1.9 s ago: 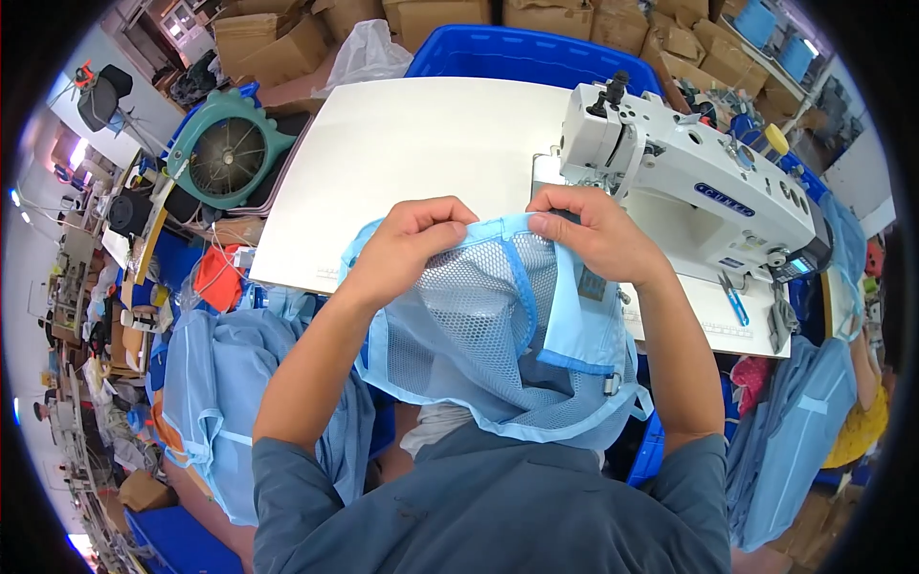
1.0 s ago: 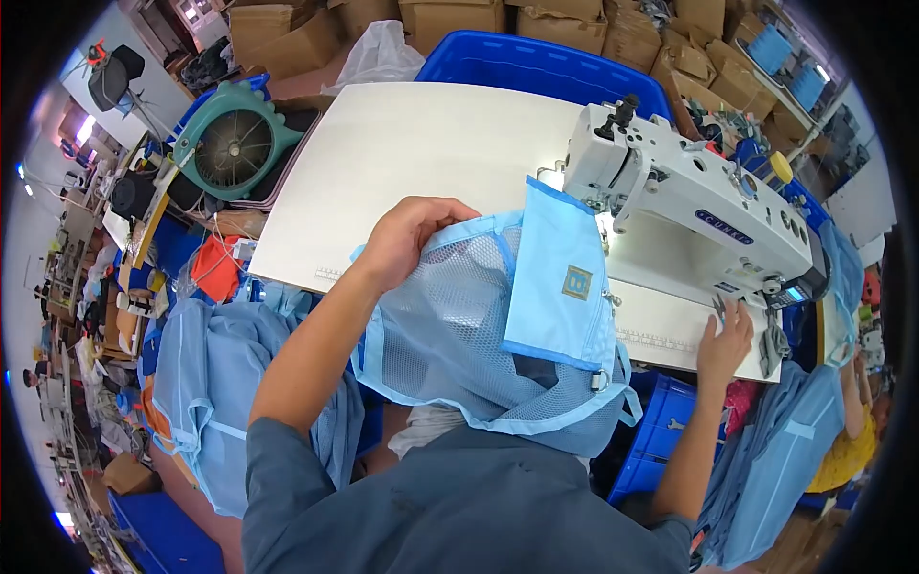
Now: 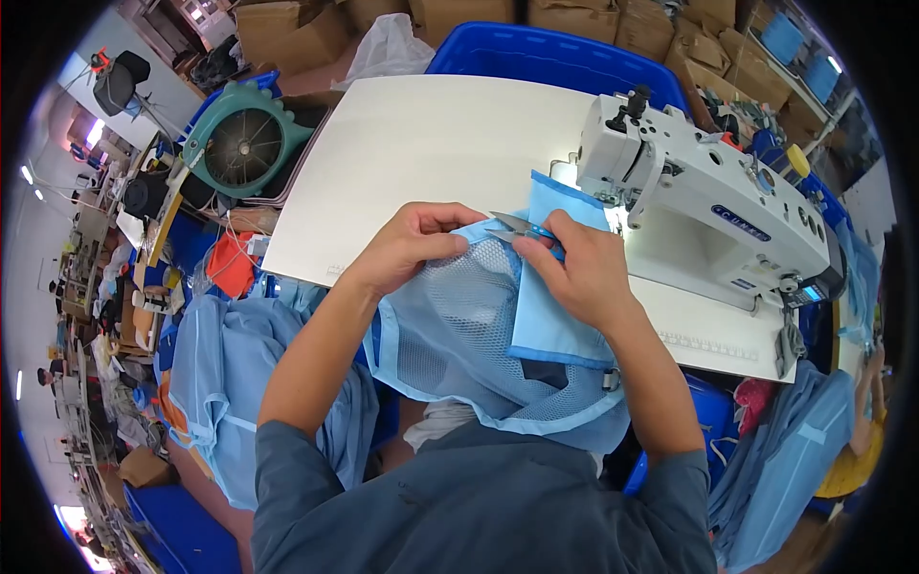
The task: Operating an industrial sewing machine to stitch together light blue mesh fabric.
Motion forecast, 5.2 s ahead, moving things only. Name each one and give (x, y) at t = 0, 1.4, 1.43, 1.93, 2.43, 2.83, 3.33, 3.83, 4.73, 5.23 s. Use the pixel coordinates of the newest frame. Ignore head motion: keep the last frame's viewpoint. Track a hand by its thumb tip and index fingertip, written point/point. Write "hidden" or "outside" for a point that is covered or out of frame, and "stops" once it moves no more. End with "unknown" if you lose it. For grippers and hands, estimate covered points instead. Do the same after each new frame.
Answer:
light blue mesh bag: (491, 327) (483, 367) (479, 366) (400, 302) (250, 136) (357, 168) (360, 168) (343, 187) (316, 174) (308, 165)
blue thread snips: (526, 231) hidden hidden hidden (703, 309) stops
left hand: (468, 246)/(489, 224) (414, 325)/(427, 305) (407, 323)/(417, 306) (306, 217)/(311, 208) (235, 5)/outside (237, 199)/(238, 180) (181, 472)/(150, 514) unknown
right hand: (516, 248)/(551, 247) (500, 285)/(512, 271) (500, 279)/(511, 267) (502, 171)/(526, 168) (424, 188)/(363, 128) (429, 266)/(396, 237) (435, 281)/(405, 246) (432, 274)/(414, 246) (417, 97)/(409, 89) (378, 132)/(358, 113)

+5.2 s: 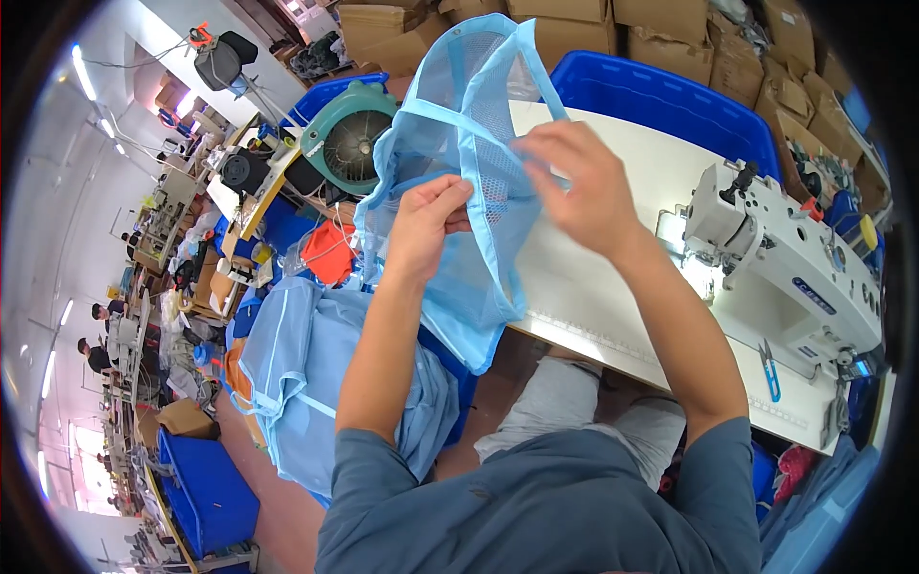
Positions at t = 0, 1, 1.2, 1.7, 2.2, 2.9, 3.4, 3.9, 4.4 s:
light blue mesh bag: (459, 187) (320, 306) (496, 284) (572, 284) (564, 256) (562, 271) (560, 261) (544, 258) (531, 268)
left hand: (466, 184)/(482, 191) (236, 138)/(243, 126) (538, 164)/(543, 167) (641, 231)/(646, 236) (618, 316)/(642, 310) (606, 316)/(618, 302) (601, 316)/(609, 307) (594, 332)/(592, 302) (587, 311)/(577, 293)
right hand: (532, 171)/(516, 150) (405, 338)/(424, 327) (551, 348)/(552, 355) (645, 332)/(642, 318) (642, 335)/(636, 319) (652, 339)/(658, 332) (660, 349)/(661, 333) (620, 294)/(609, 283) (613, 274)/(602, 270)

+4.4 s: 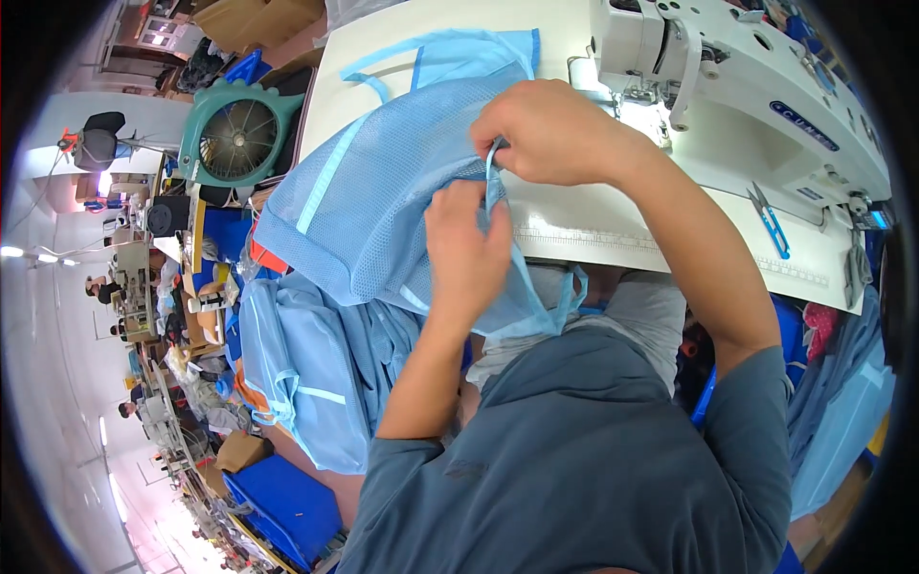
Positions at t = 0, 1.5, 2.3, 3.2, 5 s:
light blue mesh bag: (409, 187) (452, 178) (456, 171) (468, 162) (477, 152)
left hand: (502, 207)/(482, 190) (587, 240)/(595, 212) (589, 230)/(588, 197) (551, 204)/(552, 196) (590, 169)/(597, 139)
right hand: (513, 154)/(499, 153) (597, 172)/(590, 161) (614, 197)/(615, 186) (581, 172)/(572, 165) (618, 185)/(614, 166)

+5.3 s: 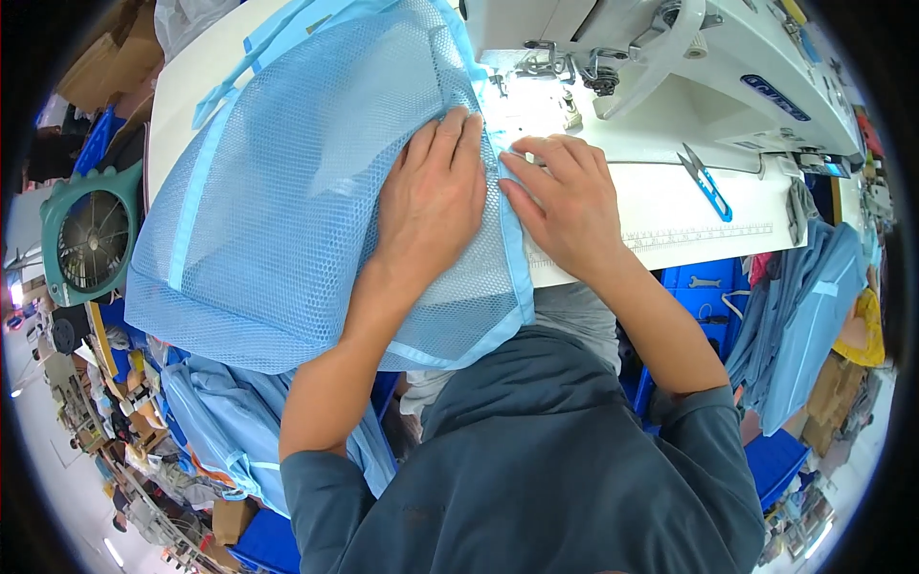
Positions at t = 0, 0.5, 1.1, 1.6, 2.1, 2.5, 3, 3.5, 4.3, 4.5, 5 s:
light blue mesh bag: (327, 189) (334, 180) (382, 227) (451, 269) (452, 263) (459, 256) (462, 254) (443, 238) (390, 200) (379, 189) (424, 237)
left hand: (475, 164)/(475, 124) (480, 143)/(477, 107) (385, 144)/(417, 129) (464, 179)/(459, 157) (484, 169)/(503, 126) (506, 163)/(513, 124) (503, 153)/(507, 119) (472, 148)/(498, 119) (463, 143)/(466, 74) (469, 148)/(467, 87) (488, 153)/(467, 95)
right hand: (509, 190)/(509, 162) (517, 175)/(511, 147) (505, 234)/(521, 205) (605, 128)/(604, 128) (587, 114)/(595, 120) (586, 105)/(598, 102) (580, 99)/(594, 103) (578, 109)/(589, 125) (531, 167)/(547, 184) (536, 179)/(549, 192) (586, 142)/(603, 159)

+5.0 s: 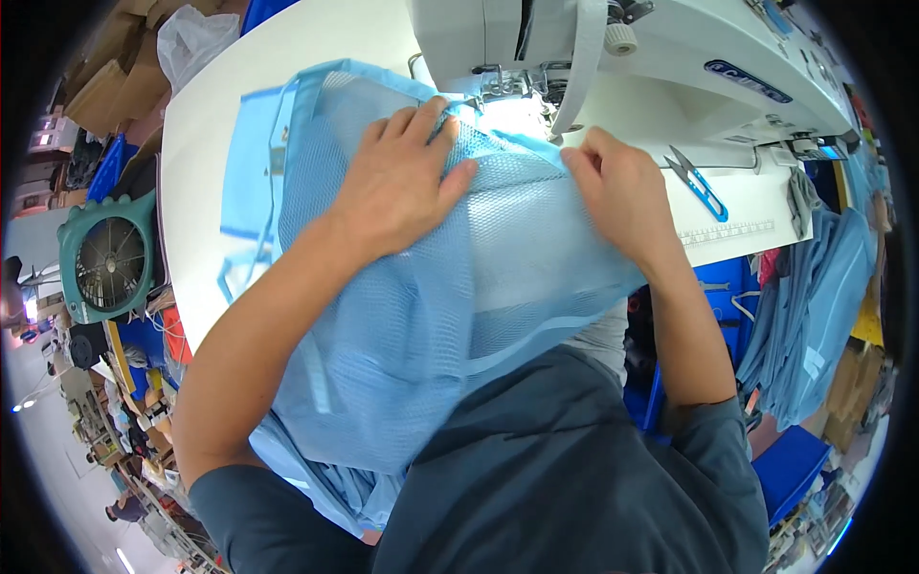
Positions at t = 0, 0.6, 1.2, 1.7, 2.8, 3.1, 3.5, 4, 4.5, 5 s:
light blue mesh bag: (416, 258) (444, 267) (450, 264) (457, 259) (450, 260) (449, 259) (449, 256) (451, 257) (432, 223) (365, 216)
left hand: (473, 174)/(450, 118) (517, 176)/(472, 127) (530, 172)/(470, 123) (533, 171)/(470, 121) (530, 165)/(469, 122) (528, 160)/(466, 119) (526, 156)/(466, 116) (525, 157)/(467, 113) (422, 210)/(419, 136) (434, 153)/(437, 115)
right hand: (569, 154)/(589, 170) (560, 117)/(568, 119) (559, 109)/(568, 116) (560, 103)/(572, 112) (563, 100)/(568, 105) (563, 102)/(566, 104) (562, 102)/(567, 107) (560, 98)/(565, 98) (551, 151)/(562, 169) (495, 194)/(517, 203)

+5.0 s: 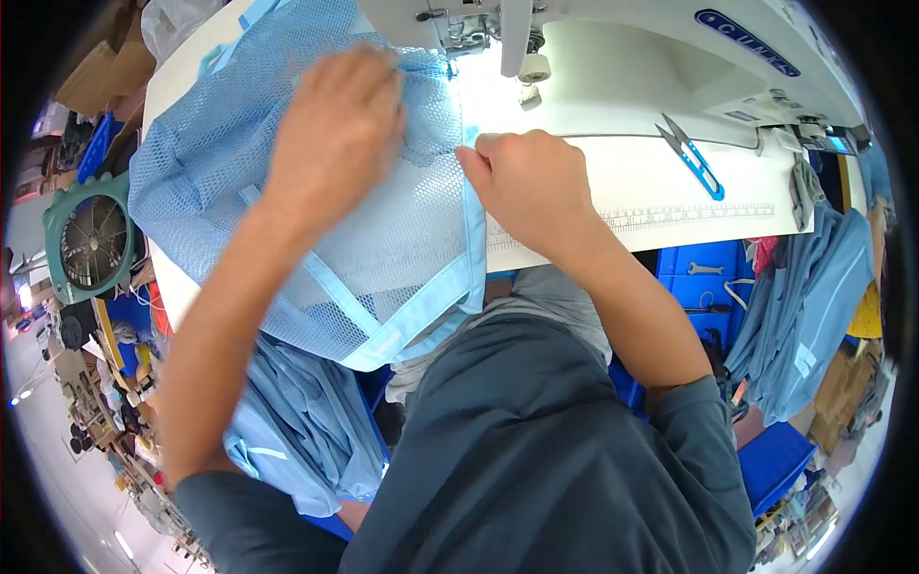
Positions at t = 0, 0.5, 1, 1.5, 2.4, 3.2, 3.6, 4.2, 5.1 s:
light blue mesh bag: (323, 179) (312, 187) (305, 186) (308, 184) (307, 171) (305, 175) (305, 172) (302, 173) (250, 242)
blue thread snips: (694, 158) (694, 158) (694, 158) (694, 158) (694, 158) (694, 158) (694, 158) (694, 158) (632, 156)
left hand: (395, 111)/(399, 72) (450, 126)/(454, 93) (449, 128)/(450, 98) (452, 125)/(451, 92) (446, 122)/(451, 94) (453, 123)/(453, 92) (450, 119)/(455, 88) (449, 115)/(447, 86) (363, 239)/(365, 205)
right hand: (465, 155)/(490, 166) (478, 150)/(471, 115) (477, 148)/(471, 116) (479, 140)/(473, 108) (491, 141)/(486, 119) (488, 142)/(479, 118) (488, 142)/(481, 118) (487, 140)/(478, 117) (648, 143)/(647, 135)

